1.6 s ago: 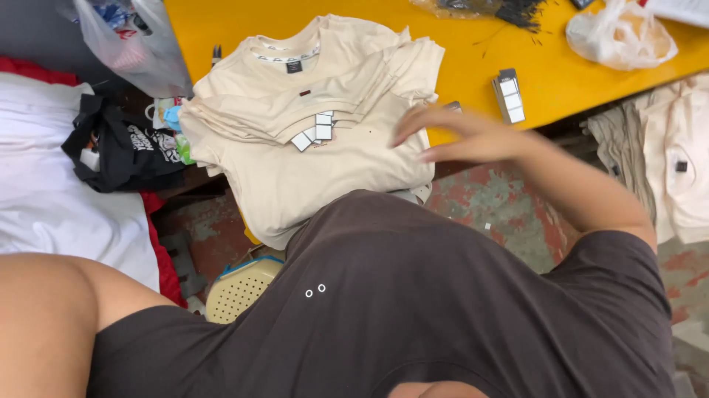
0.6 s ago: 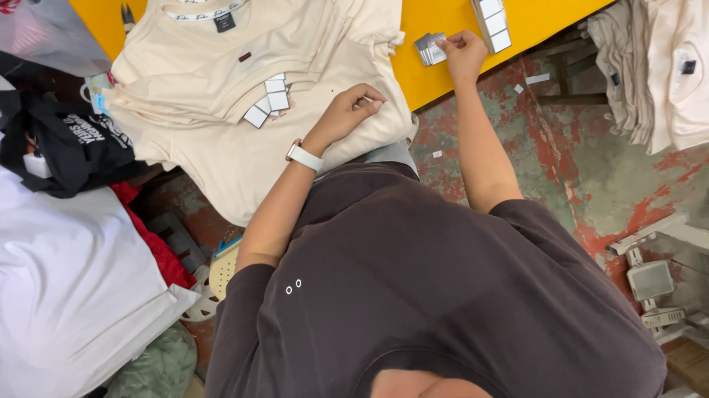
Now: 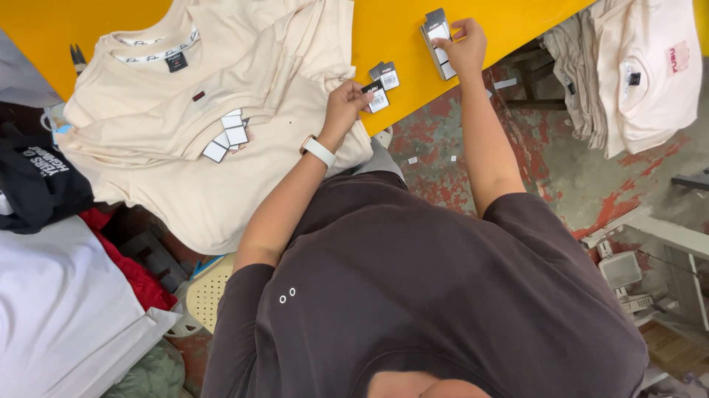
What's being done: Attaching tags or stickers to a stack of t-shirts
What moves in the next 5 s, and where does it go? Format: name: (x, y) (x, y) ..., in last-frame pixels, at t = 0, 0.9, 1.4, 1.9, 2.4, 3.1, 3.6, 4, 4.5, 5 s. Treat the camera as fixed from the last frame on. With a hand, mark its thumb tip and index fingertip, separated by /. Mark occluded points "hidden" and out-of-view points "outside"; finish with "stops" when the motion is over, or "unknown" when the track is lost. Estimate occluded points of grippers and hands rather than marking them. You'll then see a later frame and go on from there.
small barcode tag: (377, 97) (418, 53) (358, 57) (286, 89) (223, 113) (186, 116) (188, 106) stops
long white sticker tag: (441, 44) (428, 64) (364, 71) (293, 107) (229, 135) (177, 147) (145, 155) (164, 140) (185, 124) (185, 124)
thin black tag string: hidden hidden hidden hidden hidden (181, 103) (233, 121) (190, 54) (177, 49) (170, 54)
left hand: (372, 94)/(367, 96) (412, 52)/(405, 52) (353, 56)/(346, 36) (283, 90)/(271, 70) (219, 115)/(204, 98) (183, 121)/(179, 108) (178, 124)/(186, 128) (187, 103)/(175, 94) (168, 70)/(172, 67) (166, 66)/(172, 69)
right hand: (436, 33)/(453, 28) (433, 42)/(429, 26) outside unknown

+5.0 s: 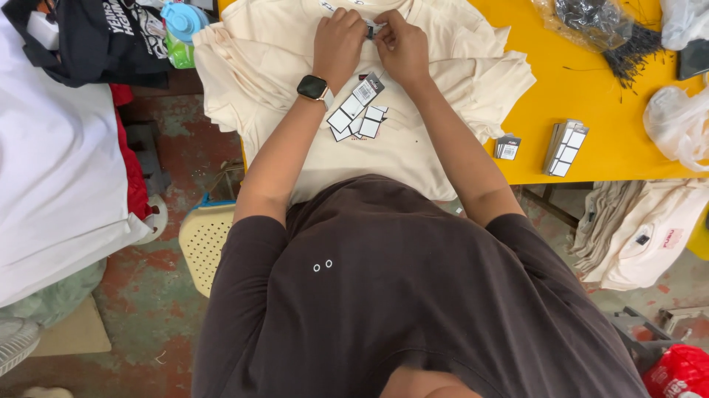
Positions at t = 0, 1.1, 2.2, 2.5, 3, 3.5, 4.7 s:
small barcode tag: (368, 88) hidden hidden hidden (350, 71) (353, 73) (382, 154)
long white sticker tag: (351, 107) hidden hidden hidden (343, 95) (344, 96) (377, 172)
thin black tag string: (377, 31) (376, 41) (377, 43) (369, 40) (350, 34) (346, 35) hidden
left hand: (355, 32)/(360, 39) (365, 98)/(369, 107) (367, 97)/(374, 102) (368, 96)/(375, 100) (348, 43)/(345, 44) (348, 42)/(348, 42) (361, 60)/(347, 48)
right hand: (381, 42)/(377, 24) (375, 43)/(378, 24) (389, 40)/(379, 24) (354, 45)/(359, 21) (354, 27)/(352, 22) (353, 28)/(350, 33) unknown

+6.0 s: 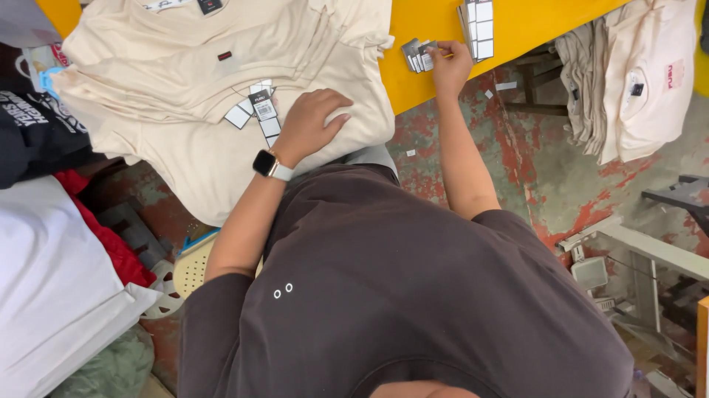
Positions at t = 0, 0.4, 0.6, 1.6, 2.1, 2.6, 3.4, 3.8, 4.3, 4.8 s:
small barcode tag: (427, 55) (405, 83) (409, 90) (474, 38) (437, 46) (381, 39) (244, 70) (202, 65) hidden hidden
long white sticker tag: (481, 29) (481, 29) (478, 33) (467, 63) (429, 75) (377, 69) (267, 93) (230, 90) (211, 87) (196, 85)
thin black tag string: hidden hidden hidden hidden hidden hidden (249, 58) (206, 56) (211, 53) (252, 75)
left hand: (348, 114)/(351, 107) (405, 79)/(397, 76) (411, 83)/(404, 80) (476, 28)/(470, 27) (441, 34)/(436, 29) (378, 29)/(376, 21) (240, 70)/(228, 53) (207, 68)/(191, 50) (205, 76)/(211, 62) (220, 85)/(236, 93)
right hand: (430, 45)/(436, 45) (442, 35)/(442, 38) (488, 2)/outside (486, 13)/(493, 14) outside outside (248, 56)/(248, 58) (209, 51)/(215, 58) (223, 52)/(224, 60) (248, 70)/(249, 70)

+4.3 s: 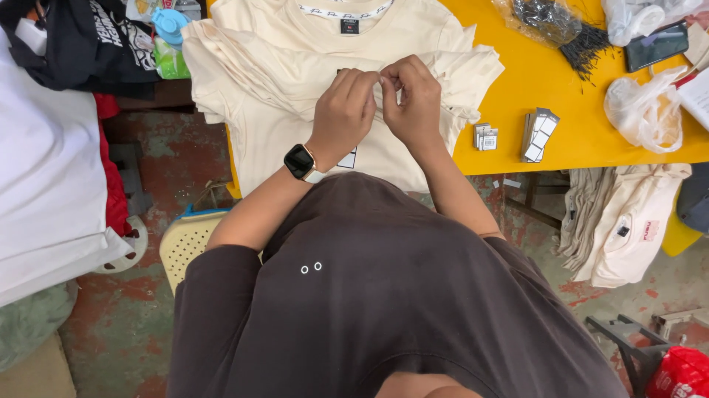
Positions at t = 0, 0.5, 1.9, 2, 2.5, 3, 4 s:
long white sticker tag: (347, 95) (325, 85) (340, 107) (340, 107) (340, 107) (340, 107) hidden
thin black tag string: (379, 74) (371, 97) (364, 41) (364, 41) (366, 40) (360, 40) hidden
left hand: (363, 88)/(377, 81) (355, 97)/(364, 108) (346, 41)/(346, 46) (344, 40)/(346, 46) (344, 36)/(346, 44) (348, 40)/(348, 46) (354, 105)/(364, 102)
right hand: (387, 77)/(387, 84) (369, 92)/(370, 92) (373, 46)/(368, 32) (373, 45)/(368, 33) (375, 45)/(370, 33) (366, 43)/(360, 27) (347, 58)/(354, 24)

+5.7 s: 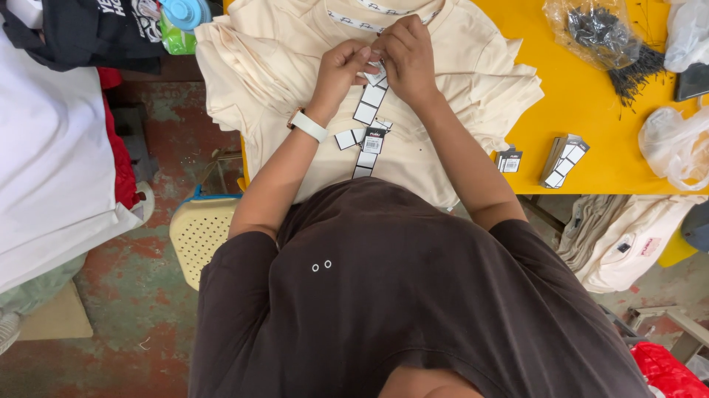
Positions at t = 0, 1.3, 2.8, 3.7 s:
small barcode tag: (376, 73) (396, 125) stops
long white sticker tag: (372, 96) (368, 129) stops
small barcode tag: (510, 161) hidden (529, 157) (530, 175)
cream t-shirt: (374, 40) (391, 92) (379, 96) (379, 96)
left hand: (367, 49)/(373, 56) (286, 65)/(293, 68) (495, 189)/(508, 180) (541, 173)/(535, 170)
right hand: (386, 41)/(376, 49) (474, 88)/(469, 72) (519, 148)/(540, 150) (588, 148)/(603, 141)

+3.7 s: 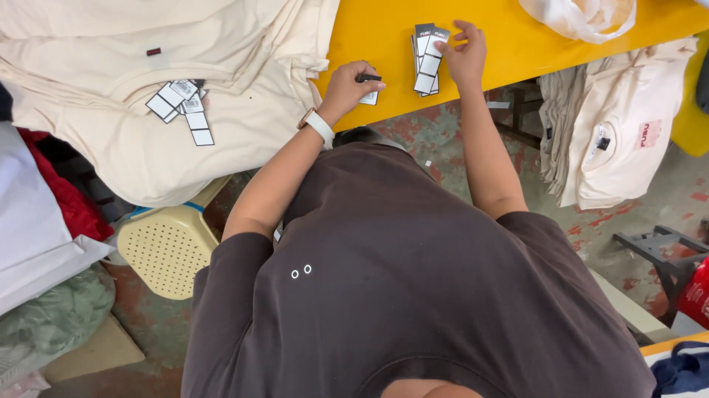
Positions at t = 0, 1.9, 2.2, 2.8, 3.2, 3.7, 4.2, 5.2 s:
small barcode tag: (369, 90) (276, 79) (212, 108) (128, 134) (144, 96) (156, 66) (168, 58) (168, 58)
long white sticker tag: (431, 61) (294, 99) (249, 114) (180, 132) (174, 113) (169, 95) (165, 80) (165, 80)
thin black tag string: hidden hidden (236, 84) (144, 115) (212, 125) (169, 7) (178, 8) (166, 3)
left hand: (383, 83)/(376, 82) (287, 75)/(274, 55) (229, 96)/(214, 81) (156, 117)/(149, 108) (127, 102)/(142, 100) (157, 65)/(156, 52) (160, 30)/(152, 9) (145, 7)/(152, 17)
right hand: (439, 38)/(452, 24) outside (240, 81)/(240, 84) (150, 116)/(152, 121) (176, 90)/(163, 87) outside (184, 7)/outside (181, 6)/outside

